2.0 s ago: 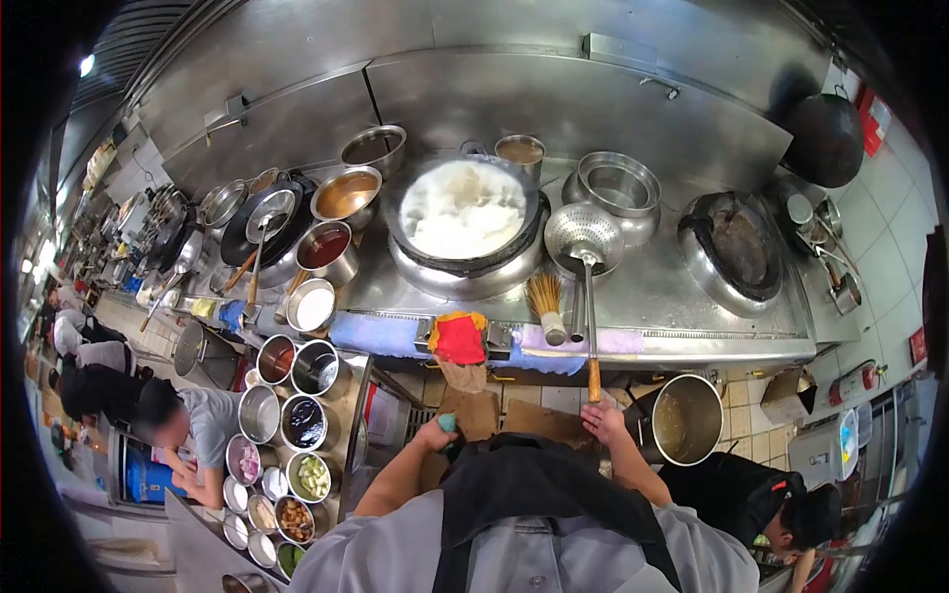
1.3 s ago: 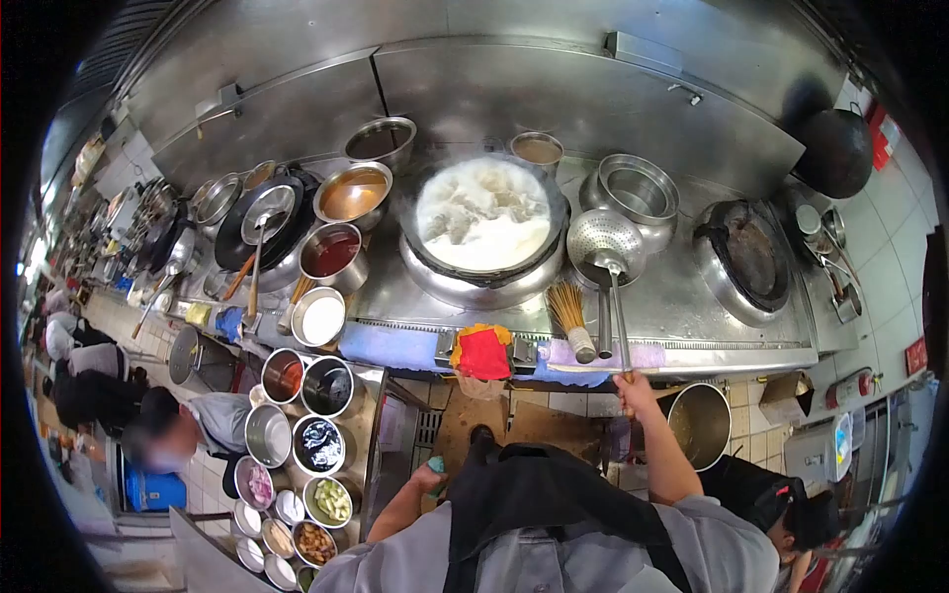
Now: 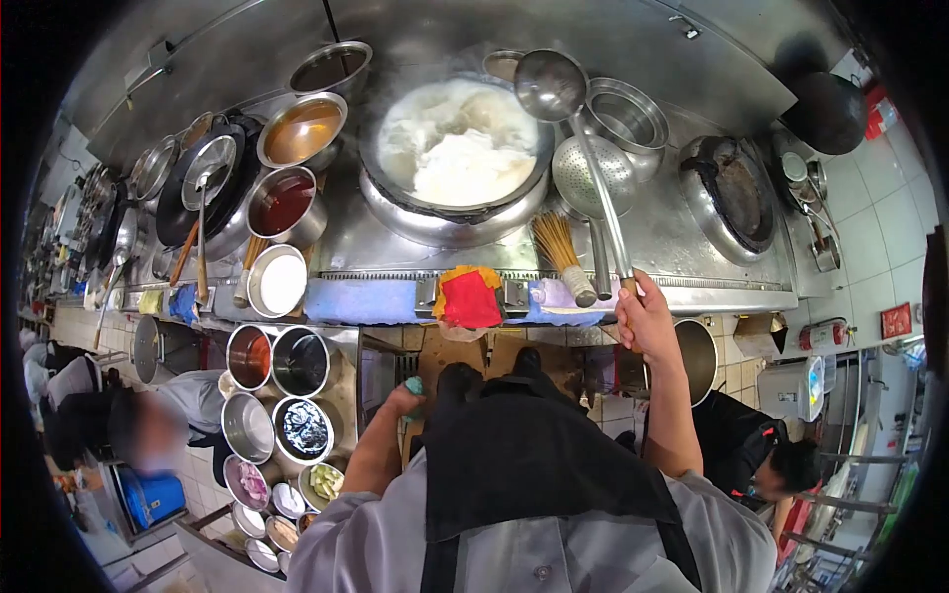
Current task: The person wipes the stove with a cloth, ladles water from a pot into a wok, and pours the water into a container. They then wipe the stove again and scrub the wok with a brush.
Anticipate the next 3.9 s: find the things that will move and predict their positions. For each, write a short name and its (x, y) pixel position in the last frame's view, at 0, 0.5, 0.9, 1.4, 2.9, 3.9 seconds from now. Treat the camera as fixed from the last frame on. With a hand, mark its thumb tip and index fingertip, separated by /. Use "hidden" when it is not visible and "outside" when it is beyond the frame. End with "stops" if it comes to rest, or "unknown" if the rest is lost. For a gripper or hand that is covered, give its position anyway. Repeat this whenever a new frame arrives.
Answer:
long steel ladle with wooden handle: (592, 166) (603, 188) (589, 177) (567, 171) (551, 217) (702, 238)
green cloth: (414, 387) (415, 389) (414, 392) (414, 390) (413, 391) (523, 358)
left hand: (424, 400)/(411, 387) (426, 401)/(421, 387) (423, 408)/(413, 404) (428, 397)/(418, 394) (425, 400)/(412, 399) (523, 371)/(516, 332)
right hand: (620, 293)/(619, 275) (638, 283)/(637, 266) (635, 273)/(636, 252) (609, 256)/(610, 236) (628, 284)/(613, 278) (713, 316)/(707, 302)

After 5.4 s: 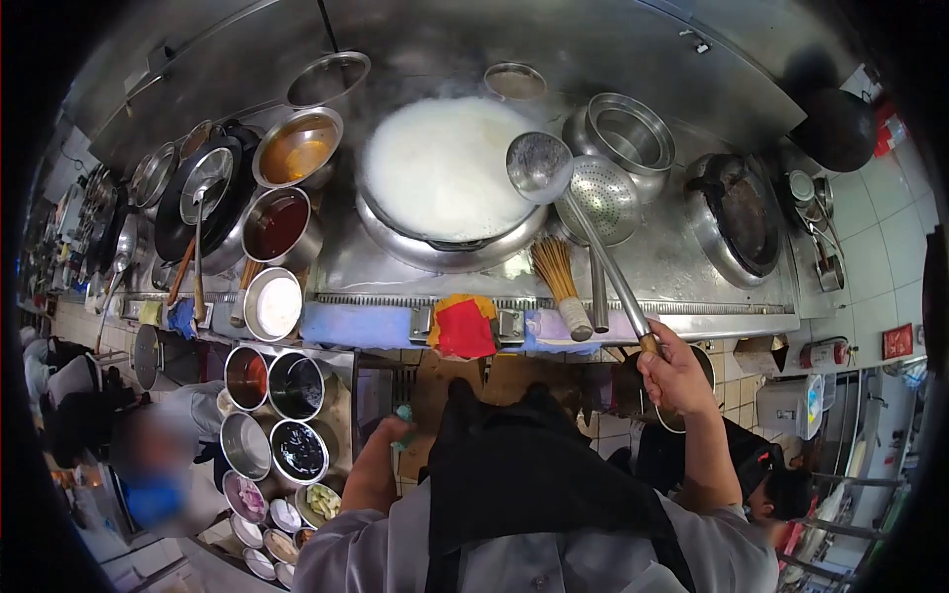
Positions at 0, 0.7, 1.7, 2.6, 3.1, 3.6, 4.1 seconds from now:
long steel ladle with wooden handle: (590, 237) (468, 219) (650, 303) (559, 169) (608, 214) (629, 245) (600, 223)
green cloth: (403, 417) (398, 412) (447, 399) (441, 256) stops
left hand: (417, 432)/(404, 427) (412, 429)/(404, 421) (471, 356)/(472, 348) (417, 222)/(449, 241) (423, 217)/(453, 236) (451, 231)/(456, 245) (449, 238)/(447, 244)
right hand: (644, 358)/(643, 323) (560, 268)/(530, 267) (614, 384)/(619, 362) (571, 302)/(581, 272) (579, 347)/(596, 319) (600, 375)/(621, 348) (587, 344)/(597, 325)

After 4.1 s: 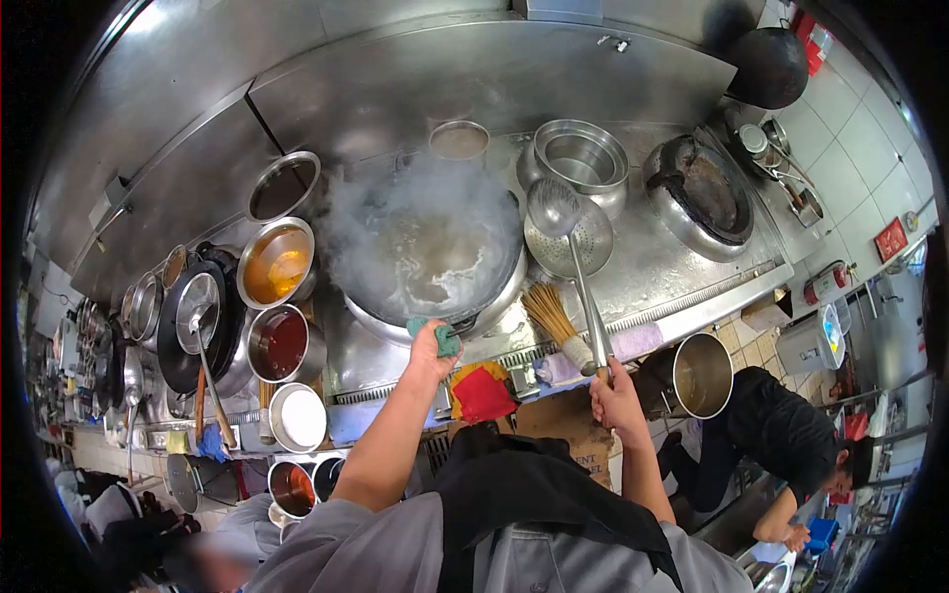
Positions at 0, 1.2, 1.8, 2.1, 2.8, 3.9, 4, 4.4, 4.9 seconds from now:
long steel ladle with wooden handle: (577, 267) (501, 172) (439, 152) (432, 149) (510, 140) (830, 345) (826, 356) (815, 414) (803, 432)
green cloth: (440, 337) (437, 337) (430, 337) (433, 347) (456, 343) (678, 424) (683, 433) (683, 449) (673, 443)
large black wok: (427, 249) (424, 246) (423, 245) (424, 254) (461, 251) (743, 377) (745, 391) (748, 429) (741, 431)
left hand: (443, 320)/(443, 326) (439, 324)/(441, 325) (439, 327)/(442, 330) (437, 331)/(438, 335) (464, 329)/(463, 331) (689, 422)/(686, 424) (695, 434)/(692, 436) (693, 454)/(689, 455) (681, 449)/(678, 451)
right hand: (595, 382)/(601, 359) (564, 263)/(563, 239) (510, 163)/(503, 159) (502, 152)/(495, 152) (584, 150)/(595, 157) (849, 385)/(845, 375) (844, 399)/(841, 393) (825, 460)/(824, 466) (810, 474)/(808, 481)

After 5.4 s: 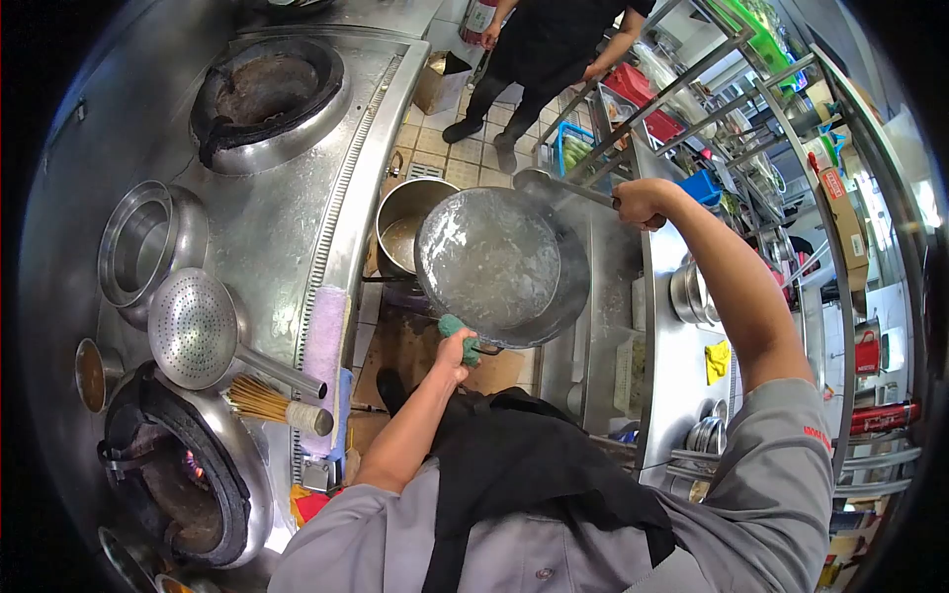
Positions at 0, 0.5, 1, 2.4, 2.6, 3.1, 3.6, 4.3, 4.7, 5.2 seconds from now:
long steel ladle with wooden handle: (578, 191) (561, 189) (552, 192) (537, 77) (579, 69) (620, 222) (518, 294) (126, 321) (130, 285) (88, 389)
green cloth: (460, 338) (457, 340) (455, 343) (474, 320) (462, 330) (413, 371) (298, 591) (261, 565) (284, 558) (307, 522)
large black wok: (501, 268) (490, 263) (483, 265) (502, 185) (520, 178) (389, 197) (183, 529) (176, 518) (170, 506) (170, 506)
left hand: (472, 331)/(472, 334) (467, 333)/(467, 337) (463, 335)/(463, 339) (471, 299)/(490, 303) (474, 300)/(492, 307) (409, 352)/(432, 361) (280, 584)/(289, 582) (248, 564)/(255, 562) (261, 574)/(272, 552) (316, 530)/(278, 537)
right hand: (636, 219)/(640, 221) (618, 216)/(623, 216) (607, 217)/(609, 217) (620, 88)/(627, 90) (672, 103)/(668, 100) (604, 294)/(602, 297) (549, 389)/(548, 379) (211, 355)/(209, 345) (137, 274)/(141, 267) (87, 349)/(90, 359)

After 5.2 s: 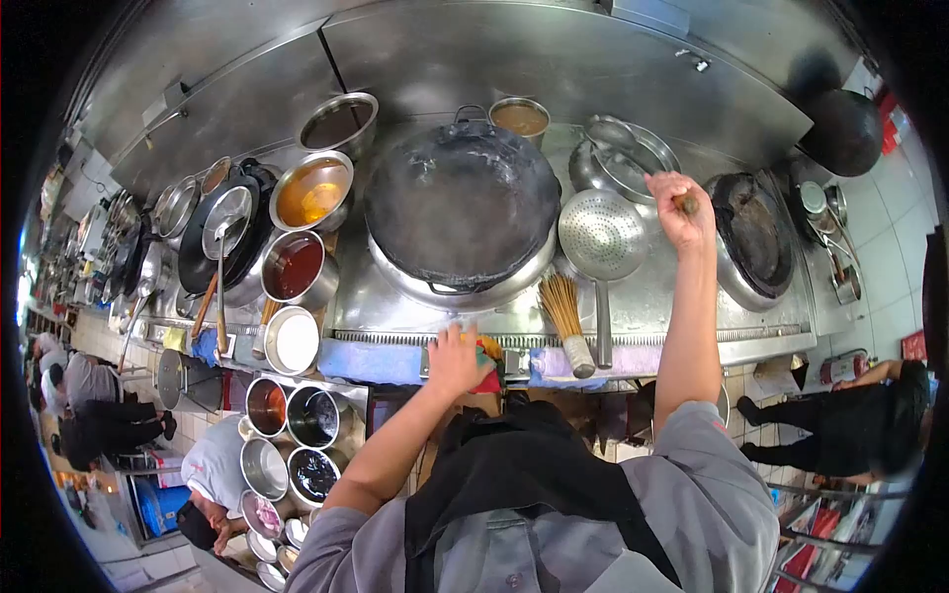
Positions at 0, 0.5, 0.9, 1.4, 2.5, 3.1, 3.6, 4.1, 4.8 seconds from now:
long steel ladle with wooden handle: (635, 163) (606, 219) (571, 285) (539, 197) (638, 186) (536, 291) (462, 258) (638, 168) (650, 168)
left hand: (483, 363)/(471, 323) (481, 327)/(463, 280) (476, 327)/(455, 284) (472, 329)/(457, 291) (474, 299)/(467, 294) (474, 298)/(469, 293) (463, 327)/(460, 315) (435, 537)/(435, 540) (441, 332)/(439, 328)
right hand: (674, 176)/(657, 171) (662, 268)/(634, 261) (640, 368)/(615, 355) (581, 294)/(581, 264) (694, 211)/(660, 201) (622, 355)/(582, 350) (516, 299)/(498, 306) (648, 219)/(649, 215) (686, 174)/(689, 176)

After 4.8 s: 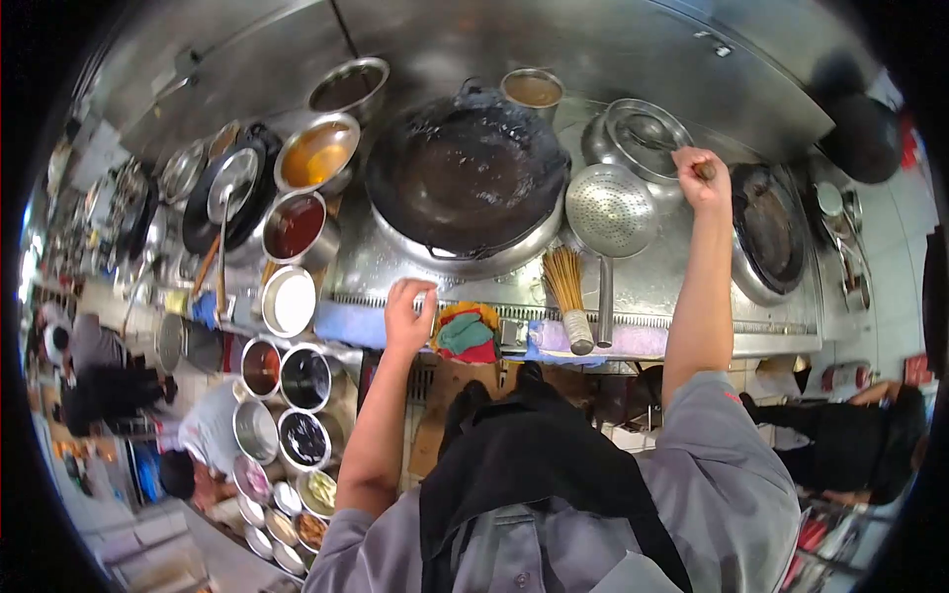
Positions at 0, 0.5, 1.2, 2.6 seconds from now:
long steel ladle with wooden handle: (663, 144) (625, 179) (626, 271) (584, 245)
bamboo wok brush: (568, 296) (568, 296) (568, 296) (413, 176)
left hand: (436, 295)/(433, 291) (472, 259)/(463, 257) stops
right hand: (699, 152)/(703, 154) (692, 222)/(657, 207) (618, 372)/(638, 344) (436, 194)/(438, 179)

